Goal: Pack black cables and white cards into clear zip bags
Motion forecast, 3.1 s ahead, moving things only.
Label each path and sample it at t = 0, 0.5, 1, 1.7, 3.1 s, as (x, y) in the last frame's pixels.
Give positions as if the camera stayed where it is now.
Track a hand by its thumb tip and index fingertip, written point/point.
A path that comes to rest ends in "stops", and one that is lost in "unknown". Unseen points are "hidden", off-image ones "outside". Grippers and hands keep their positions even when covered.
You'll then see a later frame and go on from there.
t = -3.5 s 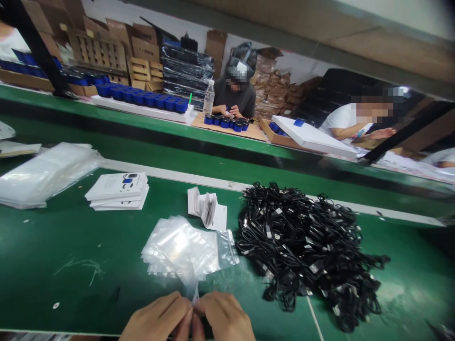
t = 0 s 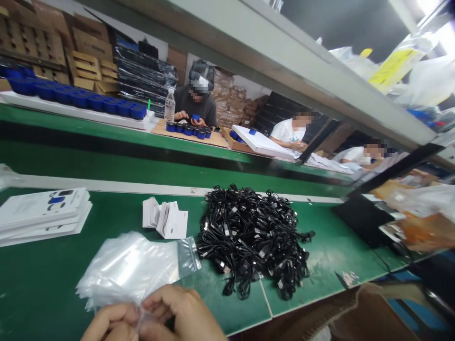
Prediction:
clear zip bag: (122, 311) (123, 315) (124, 320) (139, 308) (141, 332)
white printed card: hidden hidden (119, 313) (135, 298) (136, 330)
bundled black cable: hidden (232, 284) (232, 285) (157, 334) (153, 330)
right hand: (145, 331)/(138, 311) (242, 286)/(230, 285) (222, 287)/(214, 273) outside/(140, 320) (157, 336)/(164, 336)

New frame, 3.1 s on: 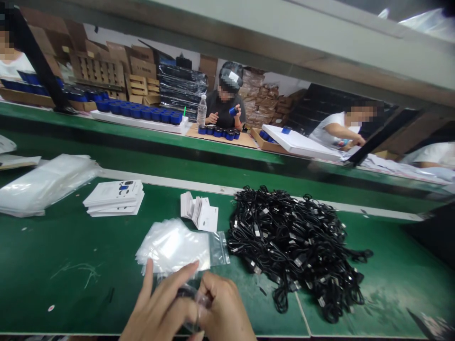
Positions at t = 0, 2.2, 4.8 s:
white printed card: (178, 298) (183, 311) hidden
bundled black cable: (191, 303) (180, 301) hidden
left hand: (185, 319)/(190, 319) (174, 275)/(177, 280) (190, 245)/(183, 242)
right hand: (193, 310)/(200, 310) (191, 285)/(187, 291) (211, 319)/(187, 312)

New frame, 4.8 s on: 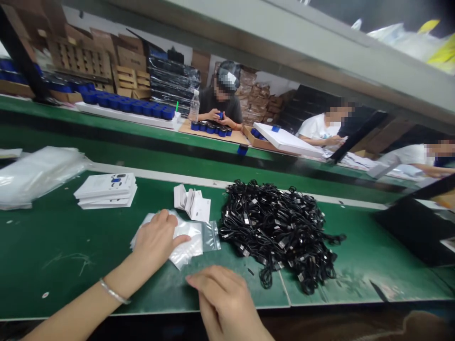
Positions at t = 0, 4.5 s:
right hand: (204, 290)/(182, 285) (198, 199)/(200, 205)

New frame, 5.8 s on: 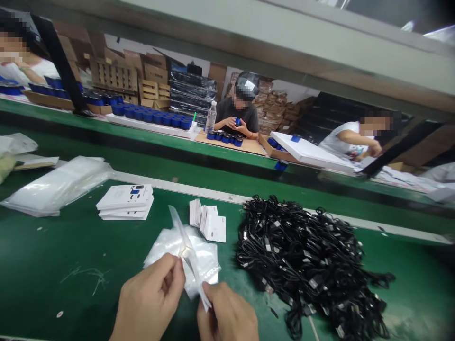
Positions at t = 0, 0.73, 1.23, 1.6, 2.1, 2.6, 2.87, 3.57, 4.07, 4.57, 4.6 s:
clear zip bag: (186, 251) (204, 263) (183, 288) (183, 288) (183, 288) (183, 288) (182, 277) (188, 283) (190, 321) (196, 316) (194, 318)
white printed card: (201, 289) (205, 271) (178, 290) (178, 289) (177, 287) (177, 287) (179, 273) (185, 281) (188, 323) (194, 326) (193, 327)
bundled black cable: hidden hidden hidden (268, 240) (273, 233) (219, 293) (215, 297) (192, 283) (189, 315) (188, 322) (186, 325)
left hand: (179, 262)/(173, 283) (195, 287)/(195, 300) unknown
right hand: (212, 295)/(199, 295) (214, 292)/(216, 265) (204, 302)/(196, 301) (266, 245)/(260, 241) (273, 234)/(275, 219) (226, 304)/(234, 301) (227, 305)/(229, 313) (207, 307)/(202, 309) (209, 312)/(199, 318) (215, 299)/(216, 312) (215, 298)/(216, 311)

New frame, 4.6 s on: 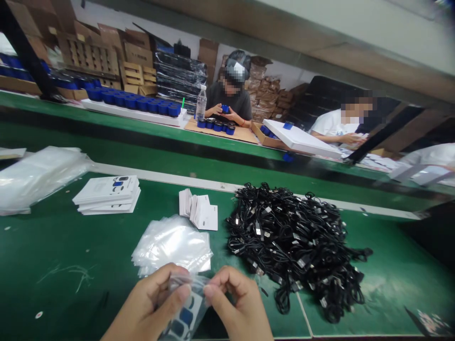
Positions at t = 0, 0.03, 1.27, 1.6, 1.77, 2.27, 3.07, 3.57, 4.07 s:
clear zip bag: (185, 306) (183, 307) (194, 300) (193, 303) (194, 304) (194, 308) (192, 316) hidden hidden
white printed card: (183, 315) (182, 317) (196, 304) (191, 317) (194, 313) (195, 316) (192, 325) hidden hidden
bundled black cable: (176, 313) (175, 315) (189, 302) (188, 312) (185, 310) (186, 312) (187, 322) hidden hidden
clear zip bag: hidden hidden hidden hidden hidden hidden (191, 253) (191, 255) (181, 263)
right hand: (205, 287)/(206, 300) (205, 287)/(206, 299) (191, 294)/(187, 294) (199, 290)/(196, 299) (209, 278)/(202, 288) (207, 285)/(200, 293) (197, 296)/(196, 310) (181, 279)/(177, 260) (190, 272)/(180, 281)

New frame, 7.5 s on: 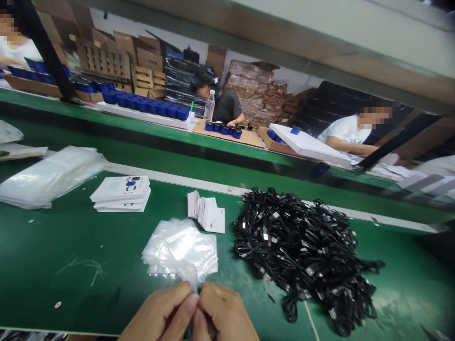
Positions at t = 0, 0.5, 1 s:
clear zip bag: (191, 286) (197, 288) (184, 272)
right hand: (199, 311)/(207, 324) (205, 301)/(201, 314) (206, 292)/(202, 305)

